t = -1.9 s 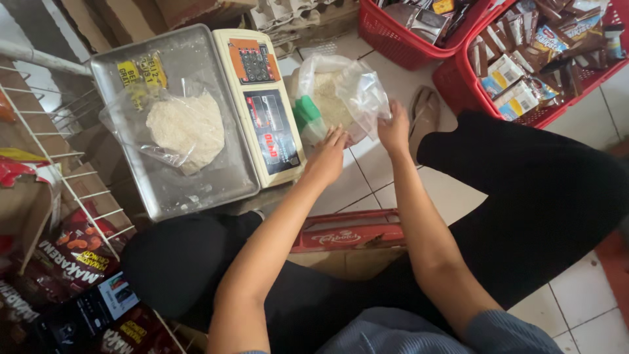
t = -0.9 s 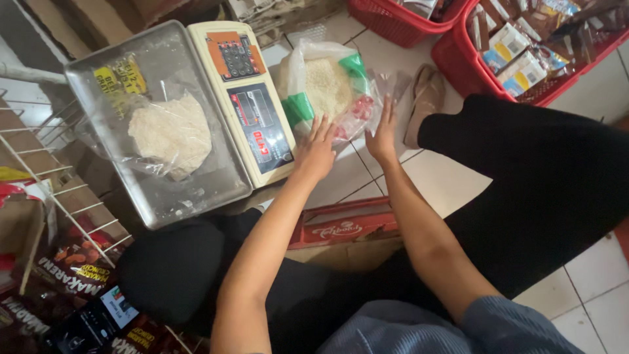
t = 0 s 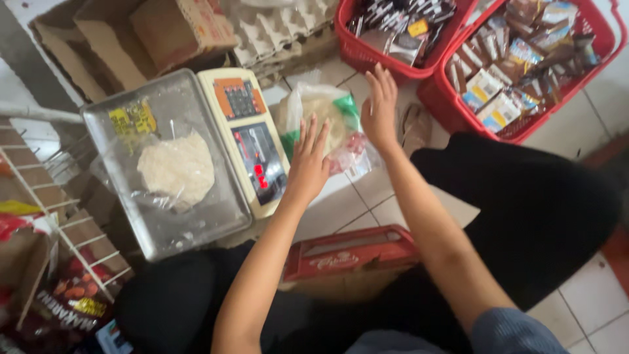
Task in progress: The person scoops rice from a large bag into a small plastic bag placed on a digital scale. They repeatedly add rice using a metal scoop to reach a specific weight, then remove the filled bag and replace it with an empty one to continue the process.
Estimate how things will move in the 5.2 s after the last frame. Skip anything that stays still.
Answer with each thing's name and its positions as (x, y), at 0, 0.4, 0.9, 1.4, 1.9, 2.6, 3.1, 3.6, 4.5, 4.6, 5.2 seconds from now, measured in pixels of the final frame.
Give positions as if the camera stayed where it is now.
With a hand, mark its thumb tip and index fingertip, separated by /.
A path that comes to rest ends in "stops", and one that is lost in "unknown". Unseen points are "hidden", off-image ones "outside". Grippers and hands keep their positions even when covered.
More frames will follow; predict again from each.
metal scoop: (393, 45) (388, 38) (352, 63) (344, 115) (316, 124) (316, 129) (317, 132) (317, 126) (296, 86) (271, 93) (231, 103)
left hand: (326, 160)/(326, 123) (310, 135)/(305, 99) (313, 169)/(323, 148) (314, 163)/(304, 155) (311, 166)/(310, 158) (301, 165)/(295, 148) (299, 165)/(298, 150) (296, 162)/(293, 149) (246, 185)/(233, 155) (119, 190)/(84, 164) (123, 183)/(97, 165)
right hand: (372, 103)/(370, 76) (398, 50)/(402, 44) (379, 73)/(380, 67) (349, 127)/(352, 120) (328, 130)/(323, 123) (337, 123)/(336, 122) (340, 129)/(336, 128) (344, 125)/(340, 126) (340, 72)/(335, 72) (318, 70)/(312, 73) (282, 80)/(278, 83)

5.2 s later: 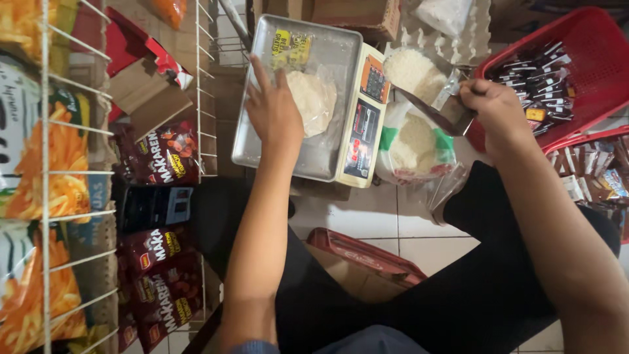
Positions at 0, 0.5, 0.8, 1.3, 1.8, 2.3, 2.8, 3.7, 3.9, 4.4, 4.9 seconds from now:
metal scoop: (430, 85) (419, 82) (413, 73) (381, 83) (332, 87) (314, 85) (313, 77) (331, 71) (384, 78) (443, 124) (434, 146)
small clear plastic bag of rice: (309, 102) (305, 96) (299, 104) (312, 110) (307, 111) (310, 119) (310, 114) (314, 112) (314, 101) stops
left hand: (285, 94)/(279, 69) (323, 98)/(312, 93) (342, 99)/(338, 94) (304, 103)/(275, 64) (284, 113)/(284, 93) (283, 123)/(282, 85) (282, 122)/(281, 83) (291, 120)/(285, 80) (313, 113)/(295, 70) (409, 154)/(420, 121) (398, 153)/(409, 116)
right hand: (462, 92)/(455, 92) (453, 86)/(446, 88) (448, 81)/(441, 84) (416, 83)/(413, 85) (361, 74)/(363, 72) (336, 74)/(340, 75) (343, 71)/(345, 72) (365, 69)/(365, 68) (416, 72)/(419, 69) (462, 128)/(466, 127) (437, 156)/(434, 148)

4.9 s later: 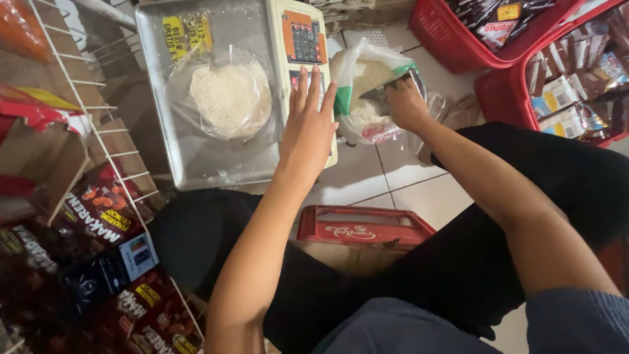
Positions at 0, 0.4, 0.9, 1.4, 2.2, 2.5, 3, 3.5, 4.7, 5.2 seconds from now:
metal scoop: (387, 92) (373, 110) (384, 101) (408, 89) (398, 82) (384, 76) (297, 57) (222, 71) (197, 87) (197, 86)
small clear plastic bag of rice: (228, 98) (228, 98) (228, 98) (228, 98) (228, 98) (228, 98) (228, 98) (223, 110) (230, 116) (230, 116)
left hand: (338, 125)/(335, 82) (336, 125)/(332, 79) (296, 96)/(304, 54) (290, 94)/(296, 50) (273, 104)/(279, 53) (246, 97)/(239, 60) (202, 126)/(159, 91) (187, 136)/(179, 99) (204, 142)/(169, 95) (202, 134)/(167, 92)
right hand: (393, 102)/(388, 94) (381, 114)/(379, 110) (405, 111)/(395, 88) (438, 77)/(434, 70) (428, 80)/(424, 82) (417, 69)/(417, 75) (338, 36)/(334, 27) (253, 47)/(250, 45) (222, 68)/(218, 64) (223, 70)/(218, 63)

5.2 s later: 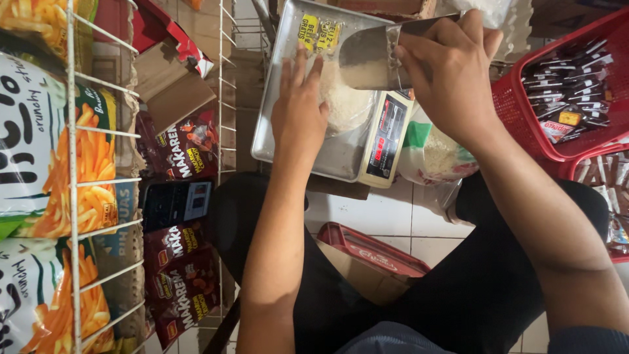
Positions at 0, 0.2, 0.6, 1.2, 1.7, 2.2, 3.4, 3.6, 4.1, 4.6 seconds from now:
metal scoop: (374, 59) (375, 58) (369, 63) (364, 63) (431, 72) (479, 115) (455, 150) (474, 147) (493, 141) (495, 143)
left hand: (322, 104)/(317, 57) (316, 102)/(319, 60) (310, 98)/(324, 59) (305, 98)/(324, 56) (346, 79)/(338, 37) (423, 161)/(448, 143) (422, 166)/(435, 149) (421, 165)/(435, 146) (422, 163)/(440, 139) (424, 155)/(445, 126)
right hand: (407, 54)/(404, 47) (406, 53)/(402, 48) (395, 63)/(390, 54) (396, 72)/(386, 58) (477, 68)/(475, 69) (507, 121)/(508, 120) (476, 146)/(475, 145) (503, 137)/(501, 139) (526, 143)/(525, 141) (524, 143)/(522, 147)

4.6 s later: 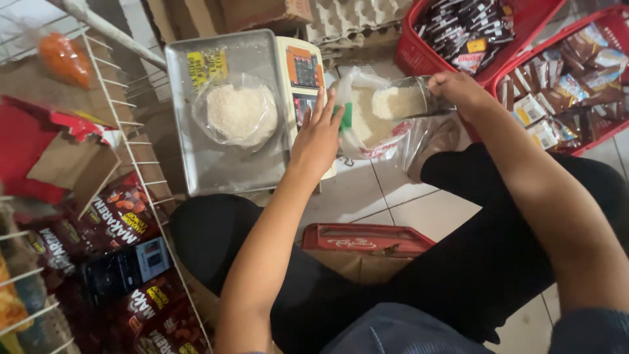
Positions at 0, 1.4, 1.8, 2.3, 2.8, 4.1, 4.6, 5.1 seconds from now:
metal scoop: (407, 99) (299, 66) (288, 61) (239, 91) (231, 97) (230, 93) (225, 95) (222, 98)
small clear plastic bag of rice: (239, 114) (228, 111) (222, 109) (233, 122) (240, 123) (242, 121) (246, 122) (247, 122)
left hand: (336, 139)/(342, 105) (250, 125)/(231, 117) (254, 125)/(252, 125) (199, 149)/(170, 99) (207, 147)/(178, 101) (201, 148)/(187, 106) stops
right hand: (431, 89)/(430, 94) (327, 57)/(328, 64) (318, 54)/(323, 60) (258, 82)/(269, 74) (246, 86)/(261, 83) (250, 83)/(258, 78) (249, 88)/(255, 82) (247, 93)/(254, 88)

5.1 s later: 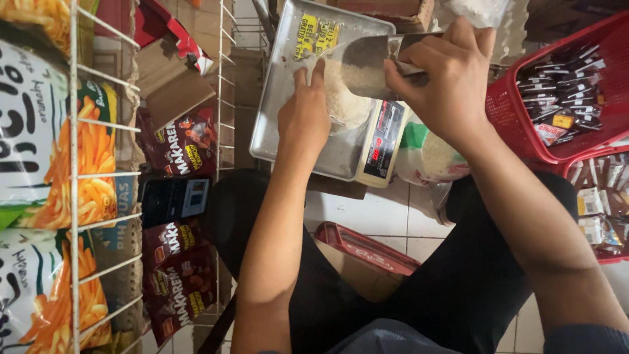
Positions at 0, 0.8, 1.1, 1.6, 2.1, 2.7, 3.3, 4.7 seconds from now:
metal scoop: (374, 67) (375, 64) (388, 58) (491, 88) (479, 104) (463, 126) (440, 145) (490, 119)
small clear plastic bag of rice: (347, 98) (345, 97) (347, 96) (340, 83) stops
left hand: (313, 105)/(317, 62) (313, 106)/(316, 63) (321, 106)/(320, 59) (394, 94)/(390, 54) (421, 144)/(442, 122) (408, 159)/(433, 123) (410, 162)/(434, 120) (413, 153)/(448, 103)
right hand: (402, 73)/(411, 70) (396, 68)/(406, 68) (421, 51)/(430, 54) (517, 65)/(509, 69) (493, 123)/(498, 123) (449, 145)/(444, 133) (448, 153)/(443, 150) (518, 123)/(513, 127)

